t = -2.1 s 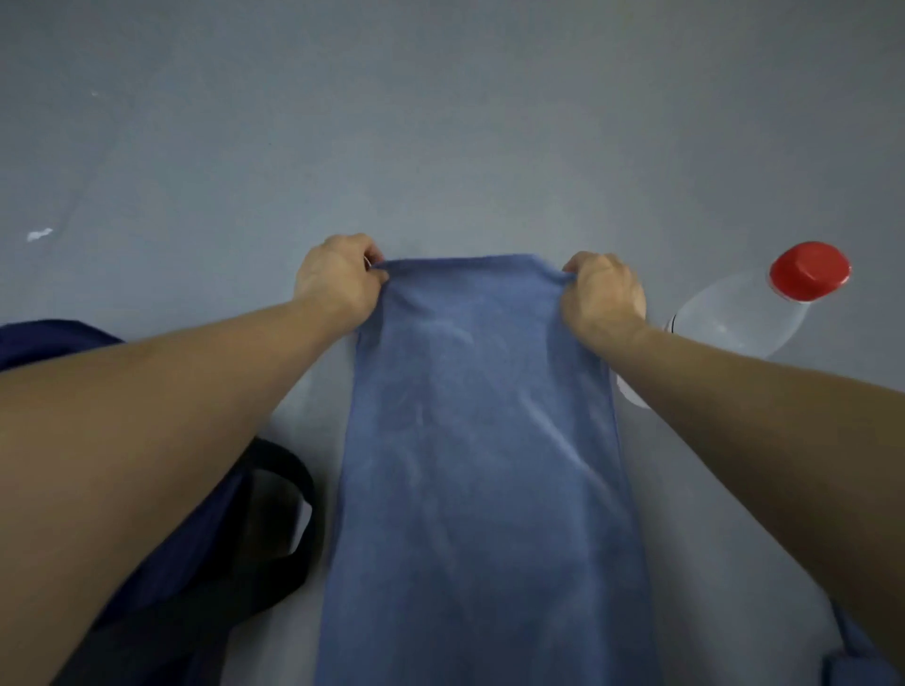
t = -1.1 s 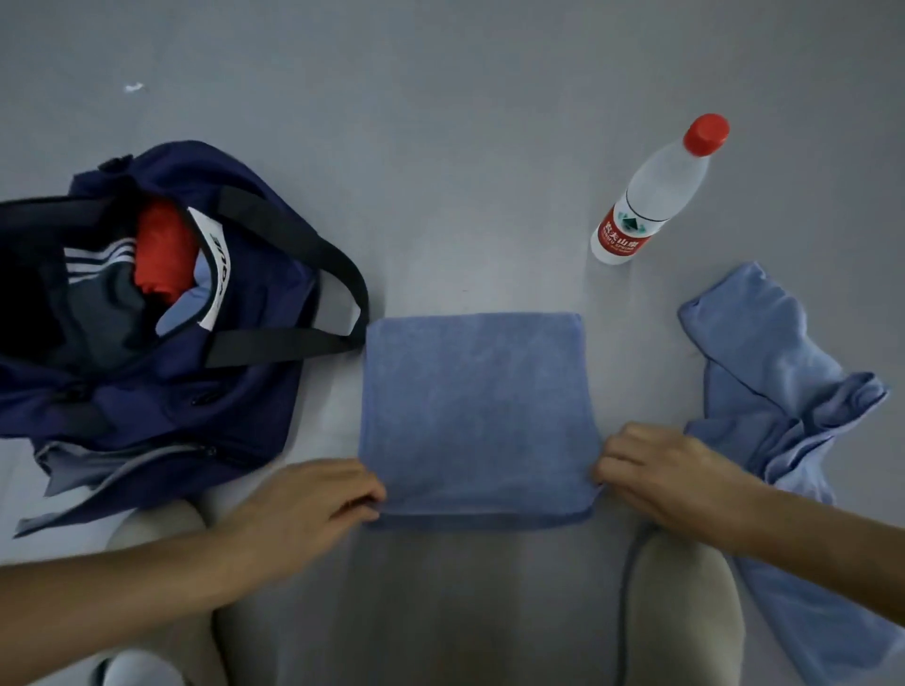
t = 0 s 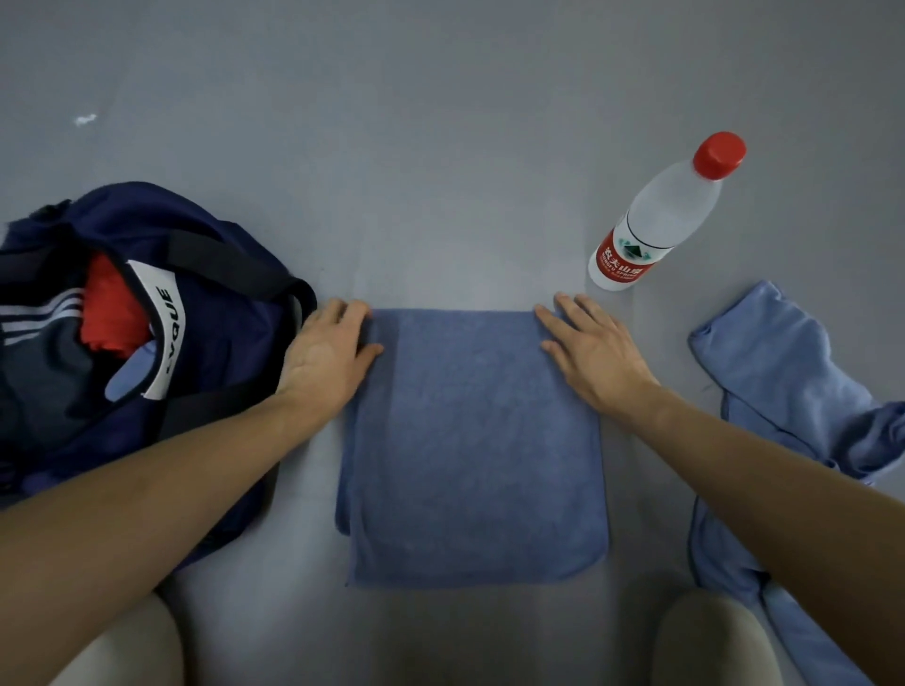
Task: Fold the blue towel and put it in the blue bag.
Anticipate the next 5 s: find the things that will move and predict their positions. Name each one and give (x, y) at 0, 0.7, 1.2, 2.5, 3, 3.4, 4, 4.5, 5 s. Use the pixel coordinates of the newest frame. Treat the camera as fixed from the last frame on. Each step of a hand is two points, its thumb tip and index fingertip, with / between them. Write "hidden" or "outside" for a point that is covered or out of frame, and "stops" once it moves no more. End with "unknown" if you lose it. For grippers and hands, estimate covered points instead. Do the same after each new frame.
blue towel: (475, 443) (478, 445) (461, 420) (462, 436) (460, 396) (468, 397) (462, 409) (479, 407) (480, 301)
left hand: (376, 342)/(364, 321) (371, 334)/(371, 306) (380, 316)/(386, 276) (400, 448)/(401, 434) (422, 382)/(420, 336) (396, 350)/(393, 337) (374, 439)/(380, 428) (461, 400)/(461, 366) (438, 295)/(435, 287)
right hand: (548, 340)/(545, 310) (580, 340)/(587, 301) (562, 333)/(561, 295) (534, 462)/(533, 444) (493, 391)/(492, 352) (539, 350)/(531, 335) (552, 430)/(551, 423) (525, 398)/(513, 365) (528, 295)/(533, 285)

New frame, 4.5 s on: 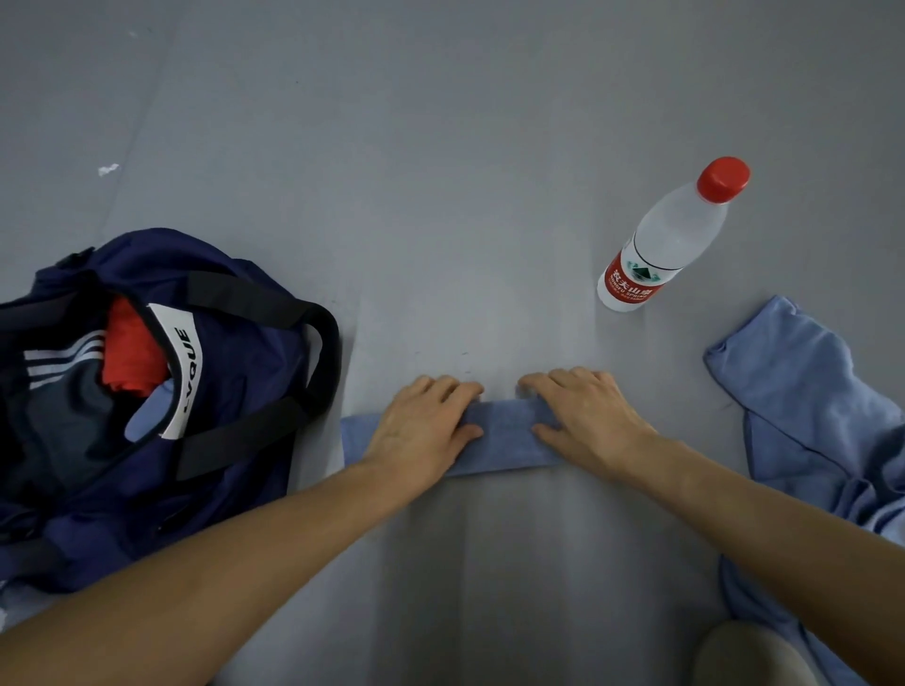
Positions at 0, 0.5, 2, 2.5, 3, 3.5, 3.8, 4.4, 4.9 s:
blue towel: (495, 434) (492, 331) hidden hidden hidden (17, 364) (142, 415) (191, 463) (212, 432)
left hand: (476, 427)/(475, 392) (451, 326)/(447, 318) unknown
right hand: (541, 424)/(527, 390) (541, 324)/(545, 314) unknown

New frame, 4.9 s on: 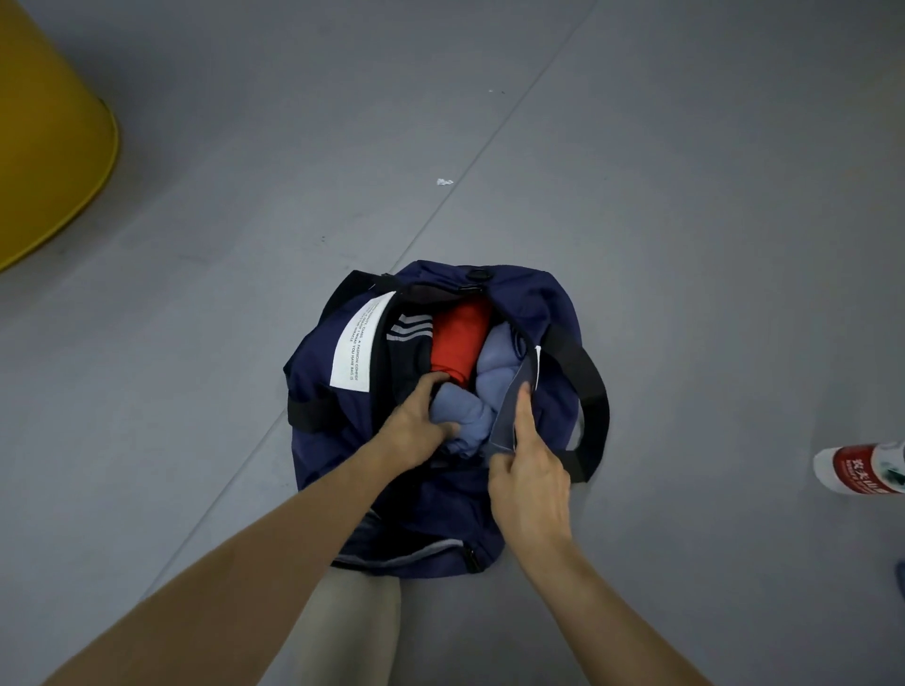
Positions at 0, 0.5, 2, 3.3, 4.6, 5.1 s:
blue towel: (461, 419) (464, 420) hidden (457, 399) stops
left hand: (452, 429)/(445, 375) (476, 408)/(454, 364) outside unknown
right hand: (504, 456)/(531, 381) (487, 442)/(534, 375) outside unknown

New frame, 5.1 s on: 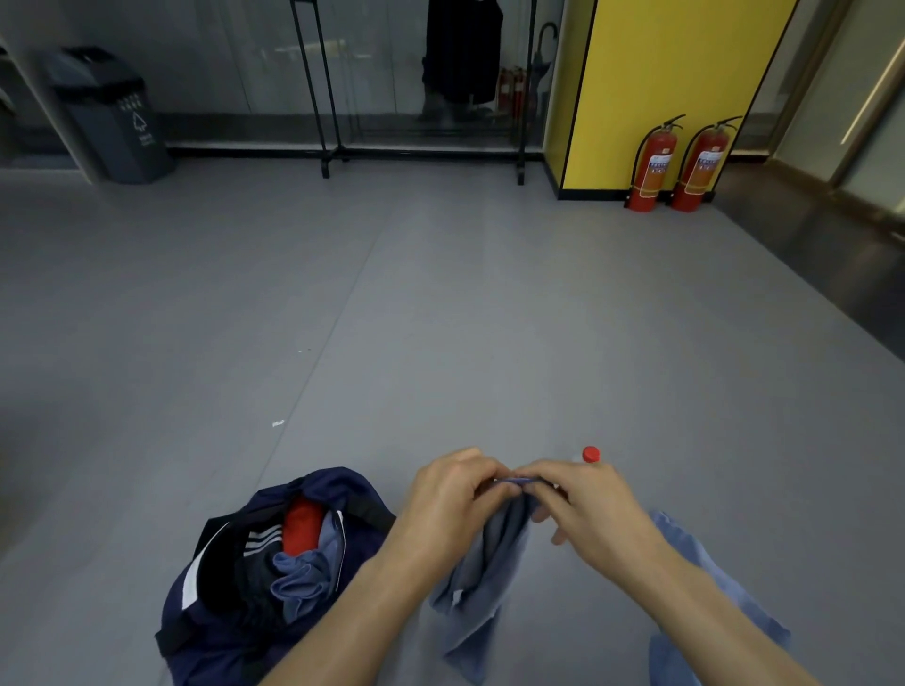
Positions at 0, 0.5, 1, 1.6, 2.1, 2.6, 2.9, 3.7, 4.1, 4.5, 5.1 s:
blue towel: (484, 573) (499, 513) (504, 527) (505, 488) (506, 374) (494, 505) (489, 566) (491, 558) (488, 552) stops
left hand: (515, 479)/(516, 486) (451, 442)/(450, 445) (407, 465)/(404, 471) (407, 419)/(408, 413) (402, 313)/(401, 311) (405, 597)/(410, 585) outside (473, 499)/(460, 469) (473, 500)/(461, 470) (473, 499)/(460, 469) (464, 476)/(453, 456)
right hand: (530, 480)/(504, 490) (582, 436)/(559, 437) (605, 467)/(600, 468) (600, 406)/(588, 420) (618, 316)/(604, 315) (579, 582)/(570, 579) outside (512, 454)/(512, 447) (511, 460)/(511, 452) (502, 448)/(506, 447) (517, 443)/(516, 432)

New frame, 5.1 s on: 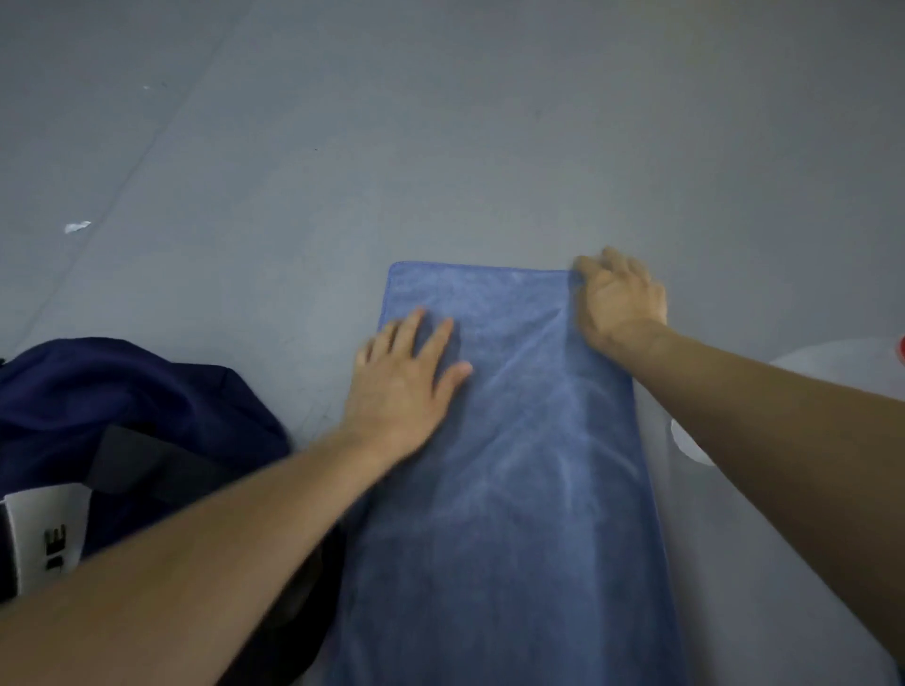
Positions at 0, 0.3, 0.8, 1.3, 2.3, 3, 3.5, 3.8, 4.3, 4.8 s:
blue towel: (502, 502) (503, 495) (502, 516) outside outside (516, 646) (520, 642) (515, 591) outside (514, 656)
left hand: (464, 361)/(443, 313) (416, 276)/(422, 257) (396, 301)/(393, 286) (298, 565)/(299, 549) outside (397, 492)/(412, 439) (386, 468)/(380, 479) (376, 454)/(377, 463) outside (459, 650)/(461, 548)
right hand: (585, 292)/(583, 269) (558, 295)/(569, 267) (594, 288)/(592, 284) (762, 566)/(766, 574) outside/(587, 678) (607, 532)/(592, 463) (631, 481)/(620, 463) (672, 487)/(672, 485) outside (566, 668)/(564, 568)

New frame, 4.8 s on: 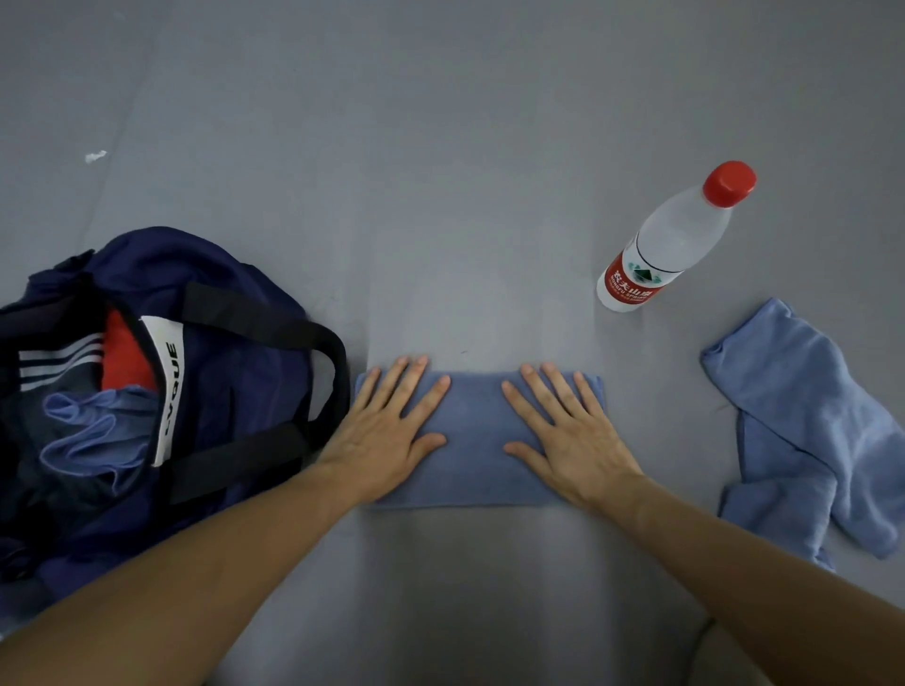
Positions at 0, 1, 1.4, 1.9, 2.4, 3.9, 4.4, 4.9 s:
blue towel: (478, 438) (486, 422) (484, 439) (470, 415) (474, 419) (469, 386) (464, 391) (463, 388)
left hand: (440, 435)/(440, 377) (381, 440)/(391, 423) (435, 467)/(424, 426) (443, 401)/(452, 343) (467, 424)/(468, 369) (467, 419)/(466, 386) (463, 396)/(453, 382) (438, 384)/(440, 362)
right hand: (512, 440)/(514, 387) (588, 435)/(585, 427) (550, 457)/(539, 429) (518, 490)/(497, 440) (510, 512)/(498, 490) (482, 425)/(483, 362) (483, 415)/(484, 381) (490, 429)/(482, 380)

